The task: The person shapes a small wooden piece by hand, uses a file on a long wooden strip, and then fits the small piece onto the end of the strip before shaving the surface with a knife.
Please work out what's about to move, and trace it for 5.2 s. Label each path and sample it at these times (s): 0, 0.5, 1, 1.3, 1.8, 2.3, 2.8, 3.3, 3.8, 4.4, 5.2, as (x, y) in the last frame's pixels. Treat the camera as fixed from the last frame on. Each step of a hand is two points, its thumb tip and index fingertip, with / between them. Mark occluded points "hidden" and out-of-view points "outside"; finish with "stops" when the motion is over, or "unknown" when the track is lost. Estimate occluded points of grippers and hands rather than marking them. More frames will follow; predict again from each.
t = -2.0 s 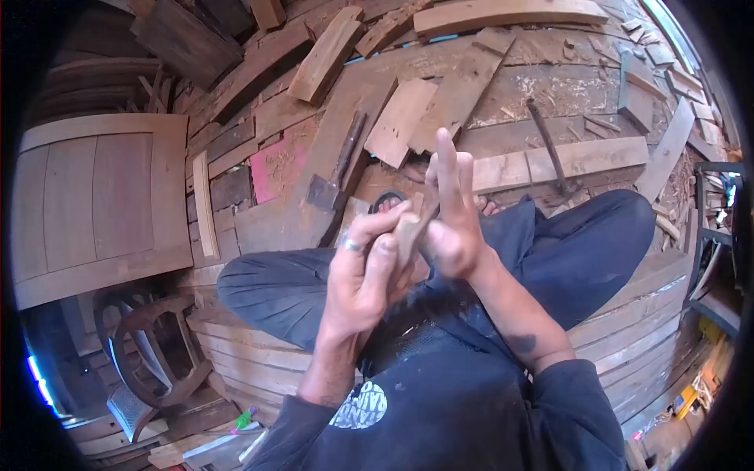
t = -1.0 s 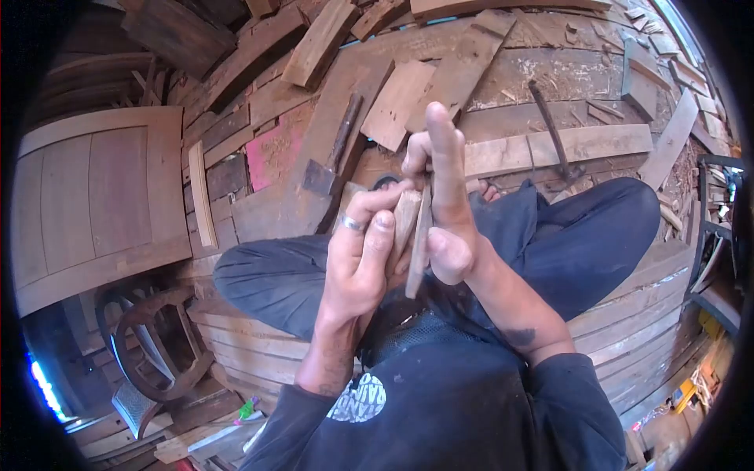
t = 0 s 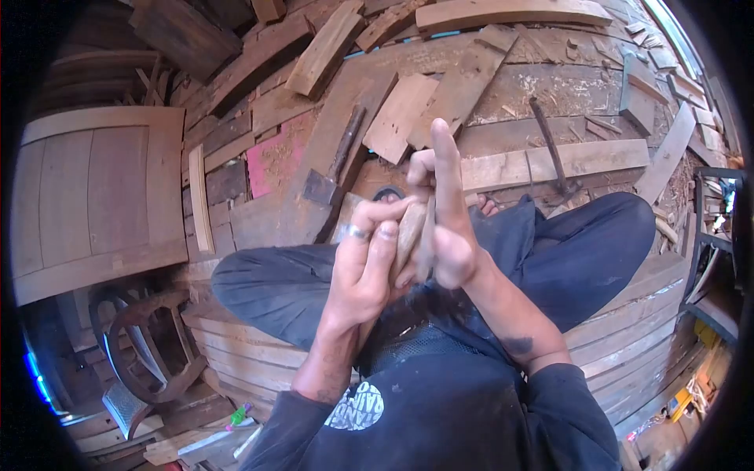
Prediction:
long wooden strip: (406, 238) (399, 241) (396, 246) (403, 246) (395, 244) (383, 237) (396, 238) stops
flat metal file: (428, 231) (423, 214) (422, 210) (430, 213) (421, 205) (416, 206) (407, 224) (413, 222) (419, 211) (416, 218) (423, 216)
left hand: (388, 222)/(409, 201) (381, 218)/(403, 206) (374, 218)/(397, 209) (390, 213)/(407, 203) (375, 218)/(394, 207) (373, 220)/(389, 206) (381, 215)/(399, 223) (387, 235)/(401, 221) (381, 236)/(387, 228) (384, 233)/(391, 225) (383, 240)/(392, 233)
right hand: (432, 239)/(427, 121) (428, 228)/(433, 121) (430, 231)/(432, 112) (434, 225)/(431, 114) (426, 211)/(426, 114) (420, 220)/(438, 116) (410, 240)/(387, 154) (418, 232)/(397, 146) (424, 221)/(427, 108) (423, 238)/(419, 127) (437, 236)/(416, 128)

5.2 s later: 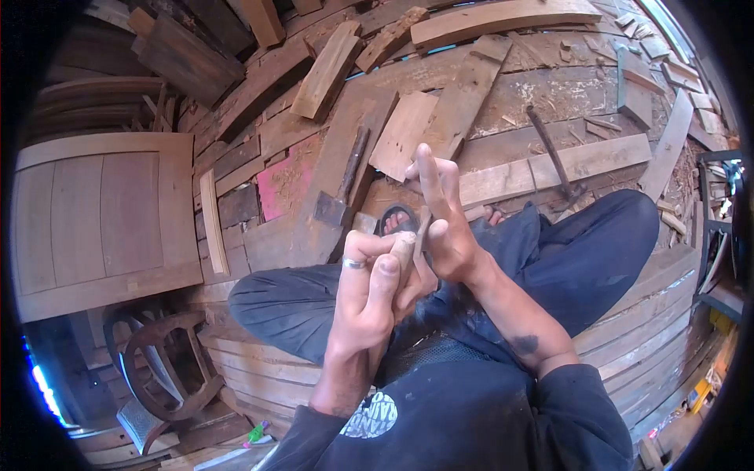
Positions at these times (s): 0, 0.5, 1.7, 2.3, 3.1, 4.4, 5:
long wooden strip: (403, 259) (409, 259) (424, 257) (420, 243) (418, 253) (417, 255) (421, 269)
flat metal file: (423, 233) (423, 245) (436, 247) (434, 248) (439, 249) (436, 261) (440, 271)
left hand: (387, 258)/(397, 250) (394, 253)/(411, 246) (410, 250)/(428, 249) (405, 242)/(419, 238) (398, 250)/(419, 247) (397, 242)/(415, 234) (399, 250)/(417, 256)
right hand: (436, 251)/(412, 151) (442, 256)/(400, 162) (453, 250)/(418, 161) (447, 253)/(402, 167) (415, 249)/(401, 191) (454, 275)/(410, 157) (456, 288)/(433, 151)

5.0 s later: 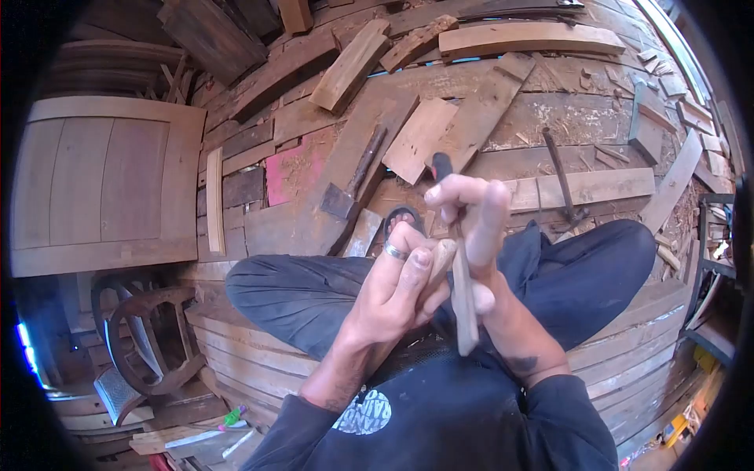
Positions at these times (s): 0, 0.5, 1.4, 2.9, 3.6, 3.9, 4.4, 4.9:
flat metal file: (459, 271) (462, 256) (462, 272) (453, 257) (457, 265) (460, 281) (461, 246) (456, 252)
left hand: (419, 247)/(433, 256) (428, 266)/(443, 256) (427, 252)/(427, 253) (429, 244)/(432, 244) (430, 241)/(430, 245) (430, 251)/(431, 250) (426, 260)/(429, 263) (425, 253)/(426, 258)
right hand: (472, 289)/(465, 159) (480, 271)/(461, 150) (471, 286)/(437, 179) (475, 279)/(458, 154) (465, 288)/(457, 165) (471, 290)/(461, 165) (467, 289)/(456, 165) (452, 254)/(446, 153)

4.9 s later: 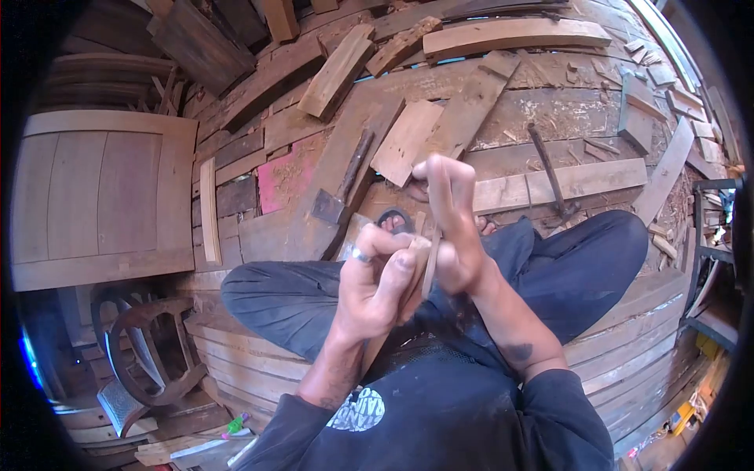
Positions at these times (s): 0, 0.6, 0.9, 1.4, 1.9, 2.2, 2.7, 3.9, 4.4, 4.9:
long wooden strip: (416, 266) (411, 264) (411, 262) (386, 265) (366, 275) (360, 292) (363, 281) (379, 186) (373, 202) (364, 208)
flat metal file: (434, 250) (430, 231) (429, 234) (457, 193) (444, 196) (444, 188) (463, 183) (506, 161) (485, 136) (446, 177)
left hand: (404, 252)/(406, 257) (403, 246)/(405, 251) (402, 242)/(404, 250) (377, 216)/(398, 220) (371, 208)/(388, 213) (372, 235)/(391, 227) (375, 279)/(372, 260) (426, 158)/(409, 162) (422, 169)/(414, 170) (423, 170)/(405, 178)
right hand: (429, 252)/(421, 154) (434, 277)/(418, 156) (442, 253)/(420, 146) (472, 186)/(460, 128) (450, 201)/(422, 178) (451, 190)/(428, 188) (476, 169)/(458, 152) (492, 178)/(503, 171) (483, 172)/(490, 144) (467, 217)/(460, 184)

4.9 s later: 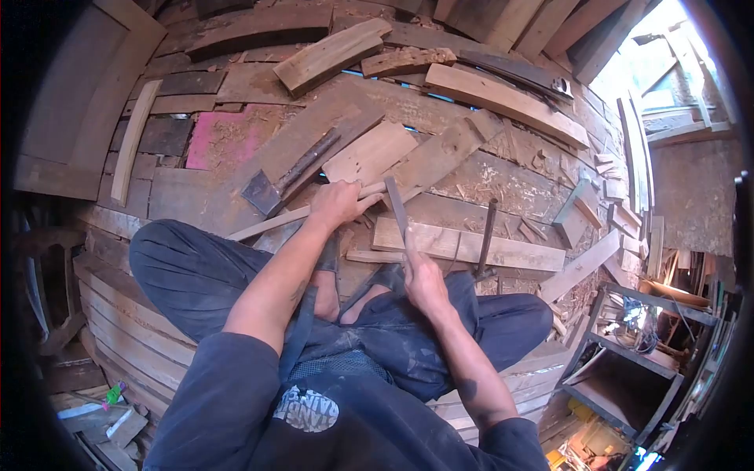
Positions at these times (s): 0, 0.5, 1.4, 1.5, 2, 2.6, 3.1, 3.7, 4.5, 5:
flat metal file: (401, 217) (391, 203) (388, 170) (390, 181) (391, 186) (399, 216) (398, 208) (401, 210) (394, 160) (392, 162)
right hand: (406, 261)/(412, 228) (398, 253)/(403, 219) (395, 219)/(399, 181) (399, 235)/(402, 197) (399, 235)/(404, 198) (408, 267)/(412, 229) (407, 263)/(410, 223) (408, 262)/(411, 223) (396, 206)/(405, 169) (399, 216)/(404, 177)

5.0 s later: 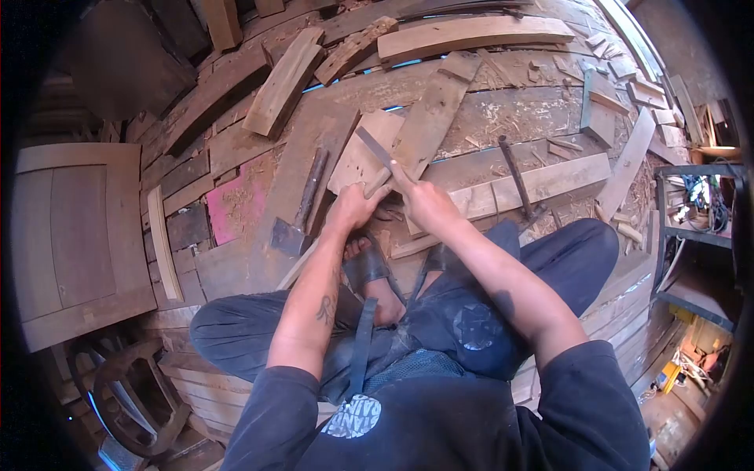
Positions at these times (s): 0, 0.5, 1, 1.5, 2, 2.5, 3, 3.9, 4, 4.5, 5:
long wooden strip: (324, 235) (329, 231) (330, 228) (328, 239) (333, 240) (331, 234) (339, 237) stops
flat metal file: (381, 153) (380, 150) (384, 152) (380, 156) (384, 161) (399, 186) (428, 180) (408, 195) (395, 180) (394, 181) (404, 190)
right hand: (414, 200)/(400, 160) (404, 189)/(393, 150) (411, 192)/(397, 157) (405, 190)/(395, 159) (413, 198)/(401, 163) (433, 224)/(419, 191) (446, 230)/(442, 197) (441, 240)/(424, 203) (431, 224)/(413, 187) (430, 221)/(411, 185) (439, 232)/(423, 198)

